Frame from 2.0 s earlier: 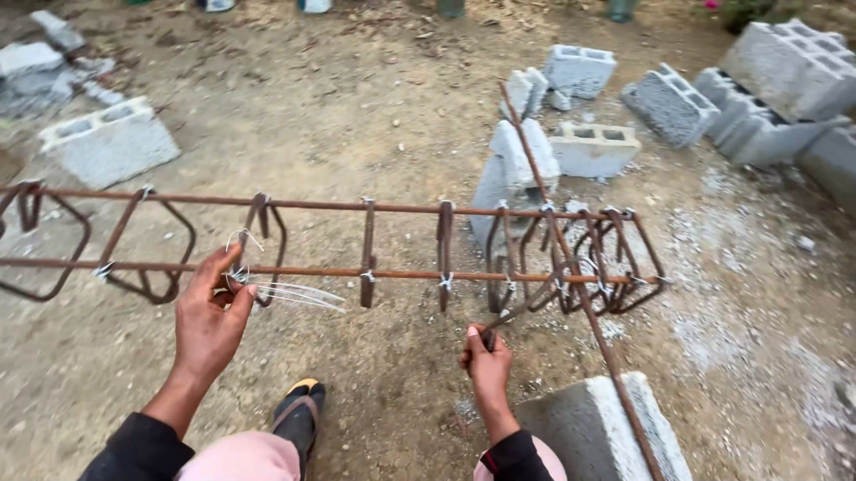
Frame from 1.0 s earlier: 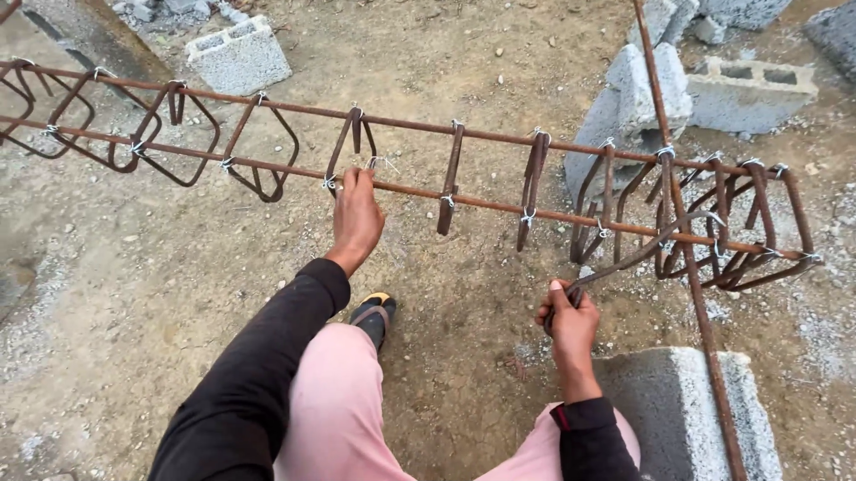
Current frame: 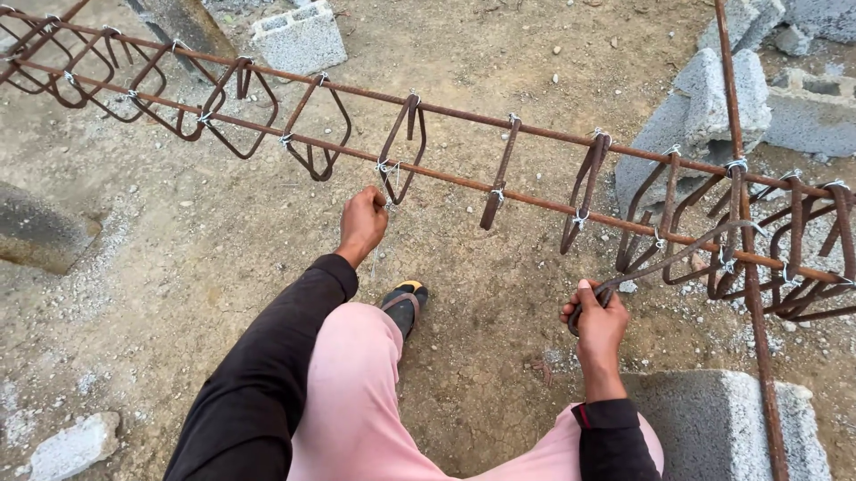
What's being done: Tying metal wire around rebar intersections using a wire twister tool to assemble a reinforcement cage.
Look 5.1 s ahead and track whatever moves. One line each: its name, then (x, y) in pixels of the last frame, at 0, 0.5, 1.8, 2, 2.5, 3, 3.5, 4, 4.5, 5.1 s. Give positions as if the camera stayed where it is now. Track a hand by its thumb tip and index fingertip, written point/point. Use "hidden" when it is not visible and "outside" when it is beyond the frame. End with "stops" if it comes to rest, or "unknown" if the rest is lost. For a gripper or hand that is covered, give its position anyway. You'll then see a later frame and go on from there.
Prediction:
hooked metal wire twister tool: (658, 266) (648, 283) (626, 293) (656, 297) (657, 299) (635, 288) (635, 289) (655, 279) (665, 291) (670, 273)
folded silver tie wire: hidden (373, 186) (539, 315) (559, 317) (556, 332) (552, 328) (551, 310) (586, 305) (582, 305) (601, 295)
left hand: (381, 214)/(386, 207) (382, 183)/(381, 179) (531, 329)/(536, 319) (539, 345)/(555, 320) (544, 334)/(552, 329) (544, 339)/(547, 334) (543, 320)/(554, 318) (556, 313)/(558, 329) (563, 312)/(560, 331) (573, 301)/(573, 320)
right hand: (587, 284)/(588, 284) (592, 285)/(593, 284) (534, 319)/(540, 312) (577, 306)/(583, 305) (590, 305)/(602, 302) (571, 303)/(583, 297) (579, 290)/(584, 267) (598, 305)/(594, 295) (611, 297)/(602, 292) (597, 301)/(608, 283)

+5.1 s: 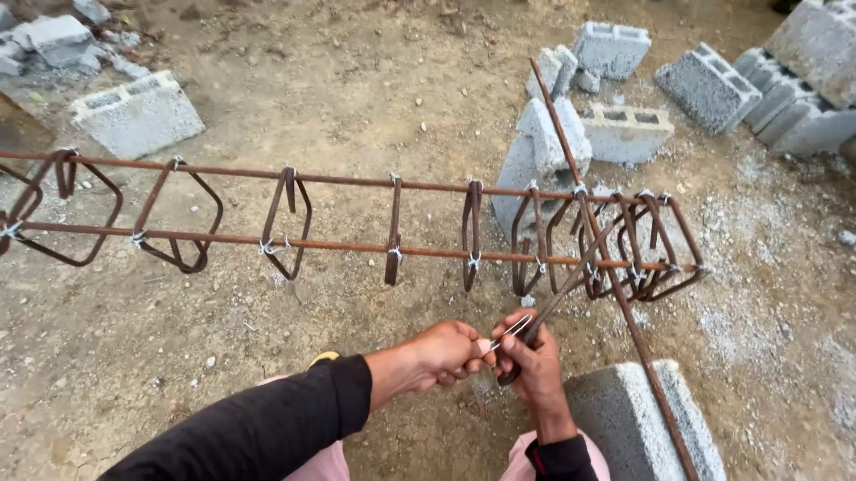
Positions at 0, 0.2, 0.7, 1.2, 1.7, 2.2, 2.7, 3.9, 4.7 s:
hooked metal wire twister tool: (555, 302) (562, 316) (569, 325) (562, 302) (606, 323) (607, 333) (528, 360) (533, 347) (491, 352)
folded silver tie wire: (507, 334) (506, 346) (477, 353) (485, 316) (520, 282) (537, 282) (548, 285) (549, 295) (543, 292)
left hand: (486, 345)/(489, 363) (486, 351)/(487, 370) (471, 354)/(479, 370) (468, 329)/(471, 332) (512, 281)/(511, 277) (525, 287)/(533, 279) (531, 297)/(538, 290) (530, 298)/(539, 293) (523, 291)/(529, 297)
right hand: (506, 340)/(510, 321) (506, 344)/(515, 336) (479, 338)/(489, 343) (504, 347)/(517, 332) (601, 360)/(604, 336) (599, 387)/(616, 354) (519, 366)/(541, 350) (518, 376)/(536, 366) (463, 369)/(465, 367)

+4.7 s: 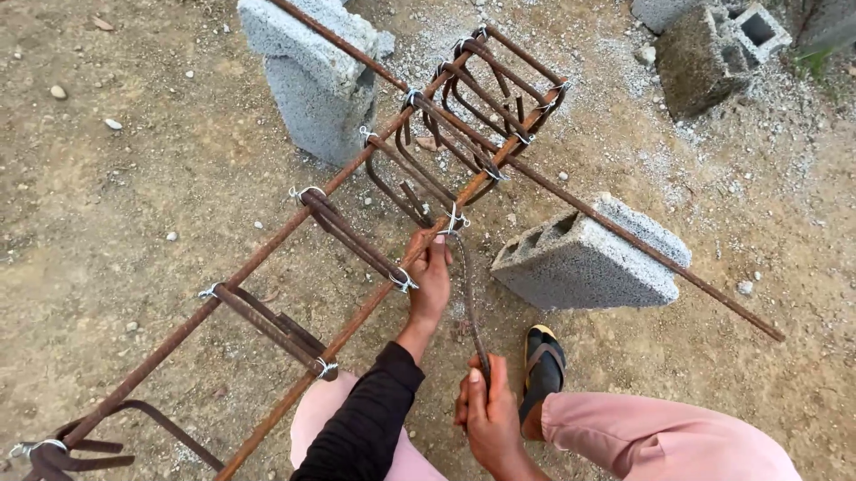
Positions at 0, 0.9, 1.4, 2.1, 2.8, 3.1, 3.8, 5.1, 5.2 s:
hooked metal wire twister tool: (473, 327) (513, 309) (505, 311) (465, 344) (479, 340) (460, 347) (512, 315) (499, 333) (486, 341)
left hand: (435, 239)/(445, 238) (444, 249)/(456, 255) (444, 249)/(454, 250) (461, 245)/(471, 241) (458, 246)/(466, 241) (432, 247)/(463, 247) (449, 247)/(462, 248) stops
right hand: (473, 372)/(469, 364) (532, 344)/(536, 331) (513, 345)/(510, 340) (473, 379)/(468, 370) (488, 377)/(492, 371) (468, 394)/(446, 396) (532, 373)/(528, 353) (521, 400)/(524, 360) (505, 415)/(508, 375)

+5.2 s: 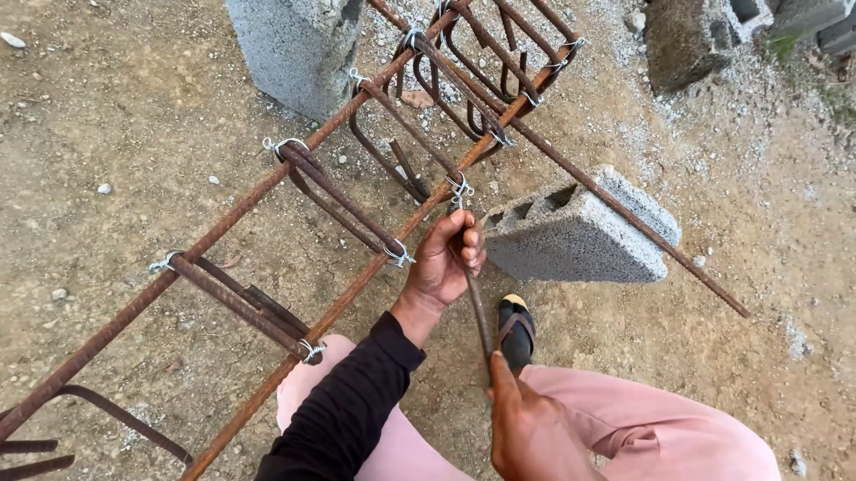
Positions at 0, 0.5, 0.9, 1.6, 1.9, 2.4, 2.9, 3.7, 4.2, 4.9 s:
hooked metal wire twister tool: (481, 321) (510, 294) (586, 253) (583, 187) (579, 185) (588, 191) (545, 201) (537, 156) (569, 200) (560, 168)
folded silver tie wire: (459, 195) (452, 187) (457, 192) (447, 190) (446, 184) (449, 184) (446, 188) (453, 186) (455, 186) (443, 167)
left hand: (457, 220)/(468, 224) (442, 206)/(461, 211) (460, 217)/(469, 212) (447, 215)/(460, 200) (476, 244)/(476, 226) (475, 227)/(443, 185) (460, 223)/(450, 179) (467, 222)/(454, 174) (474, 217)/(466, 167) (455, 193)/(459, 144)
right hand: (501, 398)/(504, 356) (602, 346)/(526, 328) (655, 292)/(614, 268) (683, 181)/(684, 211) (663, 178)/(698, 202) (703, 199)/(677, 152) (665, 264)/(672, 271) (627, 57)/(690, 145) (630, 191)/(663, 207) (605, 171)/(627, 157)

